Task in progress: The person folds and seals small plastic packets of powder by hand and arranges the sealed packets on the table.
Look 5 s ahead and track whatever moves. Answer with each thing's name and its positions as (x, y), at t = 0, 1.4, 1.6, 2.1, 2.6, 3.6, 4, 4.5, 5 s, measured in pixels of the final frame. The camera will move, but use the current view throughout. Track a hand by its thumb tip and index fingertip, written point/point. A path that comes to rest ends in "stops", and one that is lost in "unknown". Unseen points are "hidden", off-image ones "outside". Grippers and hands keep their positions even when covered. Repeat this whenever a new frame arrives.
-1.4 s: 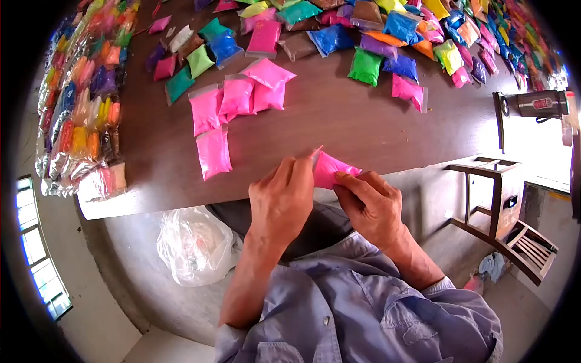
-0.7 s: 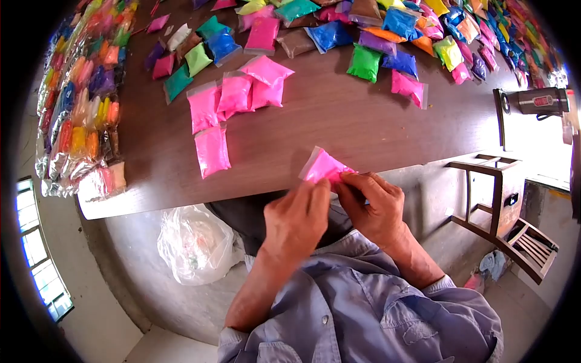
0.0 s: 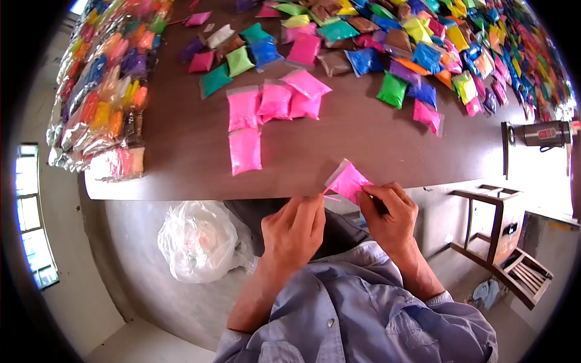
pink powder packet: (349, 182) (288, 150) (282, 145) (275, 142) (280, 144) stops
pink powder packet: (473, 107) (473, 107) (473, 107) (473, 107) (473, 107) (485, 114) (469, 136) (435, 140) (407, 139)
small pink stick tool: (325, 191) (176, 147) stops
left hand: (316, 198)/(318, 199) (175, 156)/(174, 156) stops
right hand: (362, 196)/(367, 189) (289, 173)/(281, 156) (281, 169)/(272, 150) (283, 169)/(271, 146) (340, 173)/(333, 156) (488, 120)/(493, 114) (487, 141)/(475, 134) (463, 141)/(445, 130) (411, 144)/(422, 130)

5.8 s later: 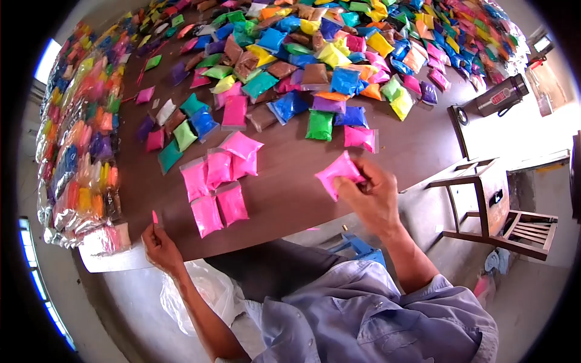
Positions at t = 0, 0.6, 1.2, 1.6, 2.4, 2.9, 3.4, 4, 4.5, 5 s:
pink powder packet: (340, 174) (350, 209) (339, 218) (338, 220) (344, 222) (344, 221) (344, 221) (359, 216) (412, 186) (418, 179)
small pink stick tool: (154, 218) (153, 227) (248, 221) (325, 211) (333, 207) (338, 205) (337, 202) (306, 205) (362, 208) (379, 216)
left hand: (154, 227)/(153, 224) (153, 235)/(157, 236) (328, 229)/(327, 230) (318, 218)/(316, 221) (330, 222)/(327, 224) (331, 212)/(325, 216) (330, 209)/(323, 215) (300, 212)/(297, 214) (355, 218)/(355, 222) (375, 221)/(371, 227)
right hand: (340, 181)/(340, 171) (361, 209)/(360, 209) (349, 217)/(346, 220) (346, 220)/(345, 223) (347, 220)/(346, 222) (344, 221)/(347, 223) (344, 220)/(348, 225) (355, 222)/(365, 212) (411, 194)/(421, 184) (414, 187)/(426, 178)

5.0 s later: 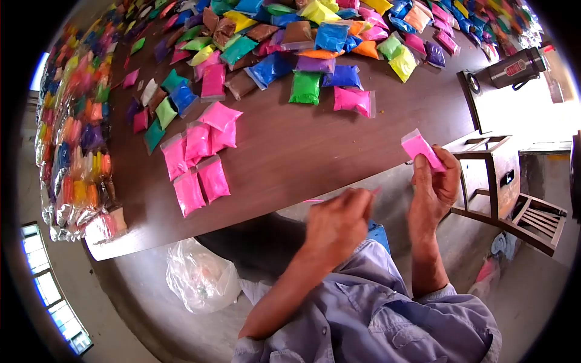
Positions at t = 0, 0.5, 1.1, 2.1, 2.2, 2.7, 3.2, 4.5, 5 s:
pink powder packet: (422, 151) (436, 126) (450, 97) (448, 97) (448, 97) (449, 97) stops
small pink stick tool: (374, 192) (372, 193) (368, 180) (383, 177) (350, 155) (355, 148) (354, 159) (350, 137) (408, 187)
left hand: (370, 199)/(365, 205) (358, 197)/(358, 199) (366, 192)/(364, 193) (372, 181)/(370, 182) (346, 166)/(345, 168) (355, 159)/(352, 160) (349, 167)/(343, 167) (343, 143)/(342, 146) (401, 195)/(396, 199)
right hand: (417, 159)/(431, 149) (431, 132)/(446, 124) (446, 99)/(455, 96) (444, 100)/(453, 97) (444, 100)/(452, 98) (446, 100)/(454, 98) (447, 100)/(456, 98) stops

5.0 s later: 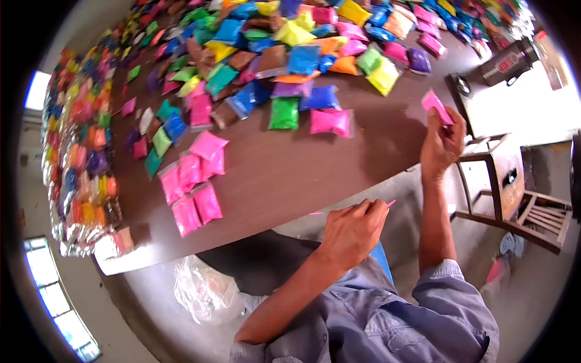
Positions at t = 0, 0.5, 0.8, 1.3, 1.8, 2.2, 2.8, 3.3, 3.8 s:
pink powder packet: (437, 108) (428, 118) (346, 178) (301, 206) stops
small pink stick tool: (390, 204) (259, 195) (335, 237) (279, 221) (282, 213) (285, 212) (283, 199) (287, 203) (287, 203)
left hand: (383, 213)/(377, 217) (257, 201)/(254, 206) (332, 242)/(326, 241) (272, 225)/(268, 226) (280, 219)/(275, 219) (280, 222)/(277, 217) (277, 215)/(276, 210) (280, 217)/(279, 216) (279, 220)/(279, 221)
right hand: (433, 111)/(443, 107) (425, 122)/(438, 114) (345, 183)/(351, 173) (307, 226)/(301, 215) (309, 221)/(299, 206) (304, 211)/(294, 200) (303, 211)/(292, 191) stops

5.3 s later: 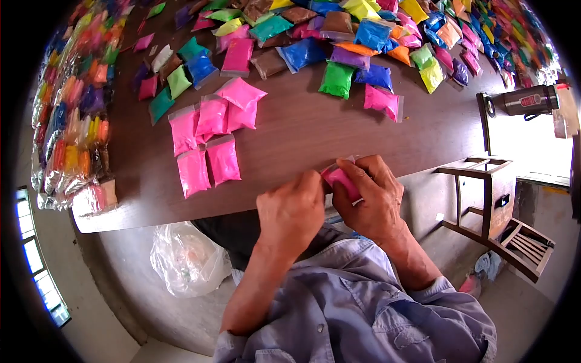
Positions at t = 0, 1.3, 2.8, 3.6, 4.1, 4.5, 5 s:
pink powder packet: (342, 180) (339, 178) (344, 178) (331, 178) (317, 158) (318, 154) (315, 164)
small pink stick tool: hidden hidden (333, 158) (144, 192) (134, 171) stops
left hand: (312, 181)/(312, 186) (321, 195)/(319, 197) (324, 163)/(317, 168) (143, 201)/(149, 208) (134, 178)/(135, 181) stops
right hand: (342, 187)/(342, 162) (347, 178)/(346, 164) (348, 187)/(357, 179) (336, 204)/(337, 174) (308, 193)/(326, 143) (309, 202)/(325, 153) (314, 207)/(334, 152)

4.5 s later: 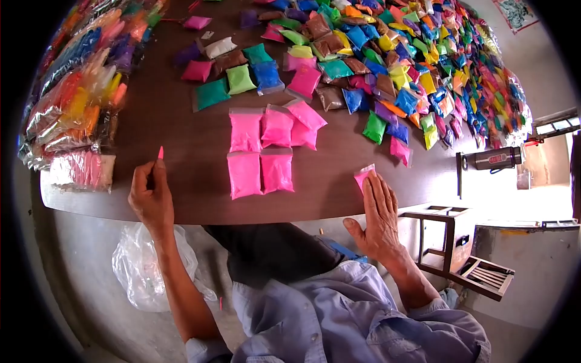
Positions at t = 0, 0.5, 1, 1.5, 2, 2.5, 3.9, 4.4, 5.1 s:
pink powder packet: (367, 181) (366, 186) (365, 187) (364, 185) (364, 186) (367, 187) (308, 167) stops
right hand: (347, 219)/(368, 181) (356, 221)/(377, 181) (352, 222)/(370, 185) (354, 217)/(368, 180) (351, 219)/(369, 181) (361, 218)/(370, 187) (319, 187)/(318, 170) (348, 192)/(353, 180) (433, 92)/(436, 98)

